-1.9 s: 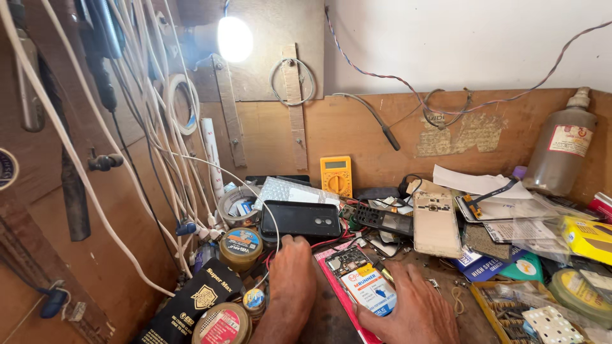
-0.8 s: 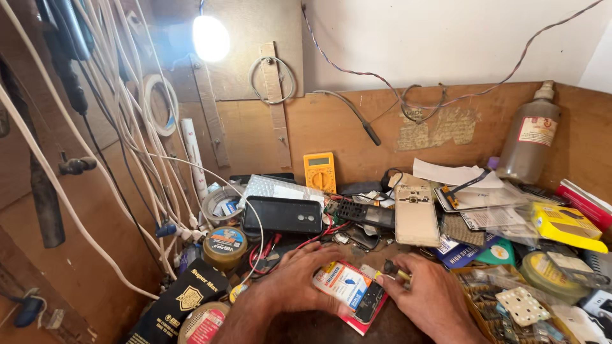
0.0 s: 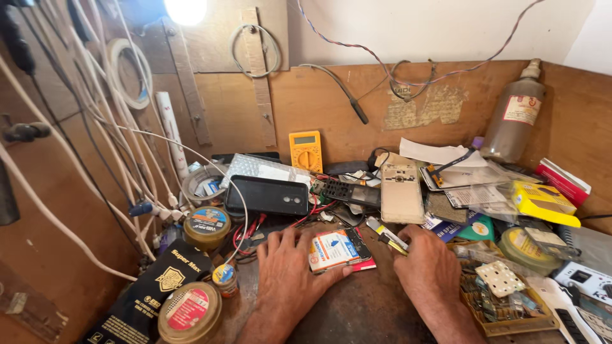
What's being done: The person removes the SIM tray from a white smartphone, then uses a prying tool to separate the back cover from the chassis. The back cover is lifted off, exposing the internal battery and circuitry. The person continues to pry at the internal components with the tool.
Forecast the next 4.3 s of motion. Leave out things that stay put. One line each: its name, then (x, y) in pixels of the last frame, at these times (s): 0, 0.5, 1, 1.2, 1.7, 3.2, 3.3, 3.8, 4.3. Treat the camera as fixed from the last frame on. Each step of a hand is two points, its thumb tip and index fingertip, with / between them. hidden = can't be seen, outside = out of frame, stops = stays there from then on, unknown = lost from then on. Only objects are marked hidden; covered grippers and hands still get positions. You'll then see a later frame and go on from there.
opened smartphone with exposed battery: (334, 250) (327, 252) (331, 251) (332, 252) (330, 252) (317, 251) stops
thin yellow screwdriver with black cap: (394, 246) (419, 217) (383, 215) (381, 220) (381, 220) (363, 225) (362, 226) (359, 222) (357, 221)
left hand: (350, 273)/(315, 227) (331, 272)/(305, 228) (327, 269)/(320, 238) (327, 271)/(321, 236) (324, 270)/(325, 241) (319, 277)/(297, 229) stops
right hand: (400, 250)/(405, 236) (397, 223)/(407, 211) (387, 198)/(381, 194) (385, 202)/(381, 199) (383, 208)/(391, 204) (359, 224)/(373, 189) (358, 225)/(372, 190) (352, 229)/(365, 189) (349, 229)/(363, 188)

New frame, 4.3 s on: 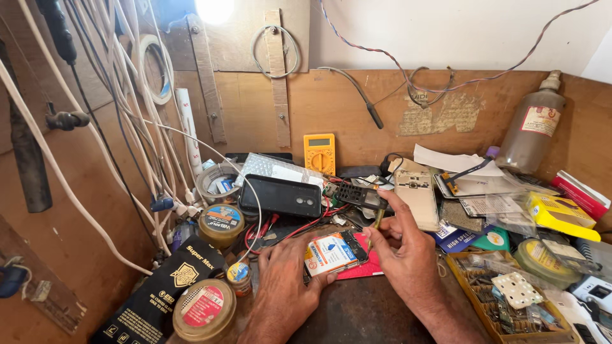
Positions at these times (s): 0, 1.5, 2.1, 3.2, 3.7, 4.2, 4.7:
thin yellow screwdriver with black cap: (376, 225) (381, 224) (377, 231) (380, 231) (381, 232) (378, 227) (389, 223)
right hand: (367, 232)/(383, 191) (374, 225)/(383, 191) (373, 227)/(383, 194) (374, 229)/(384, 195) (375, 229)/(384, 193) (373, 229)/(381, 192) (382, 224)/(398, 185)

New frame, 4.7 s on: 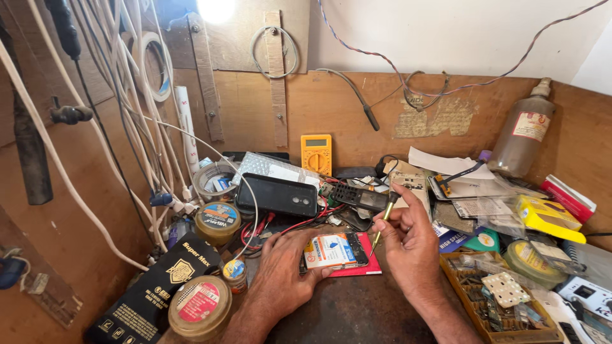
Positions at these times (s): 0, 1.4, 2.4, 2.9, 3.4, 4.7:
thin yellow screwdriver with black cap: (383, 222) (374, 225) (379, 219) (367, 220) (362, 220) (366, 215)
right hand: (377, 223)/(393, 185) (371, 226)/(383, 193) (373, 224)/(390, 188) (367, 226)/(379, 189) (351, 227)/(366, 188) (360, 217)/(374, 184)

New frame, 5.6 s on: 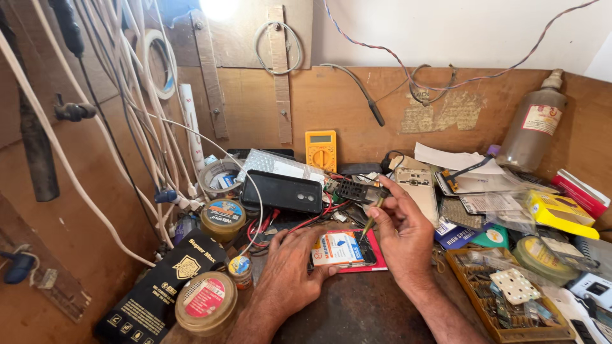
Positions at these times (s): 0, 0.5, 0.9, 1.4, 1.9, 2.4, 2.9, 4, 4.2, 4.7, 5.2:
thin yellow screwdriver with black cap: (373, 213) (373, 211) (370, 210) (369, 211) (376, 210) (389, 209) (388, 209) (370, 205) stops
right hand: (370, 210)/(381, 177) (368, 212)/(381, 181) (365, 211)/(378, 180) (363, 211)/(375, 178) (374, 209)/(388, 175) (390, 210)/(403, 176) (392, 208)/(403, 178) (363, 207)/(376, 174) (364, 207)/(375, 171) stops

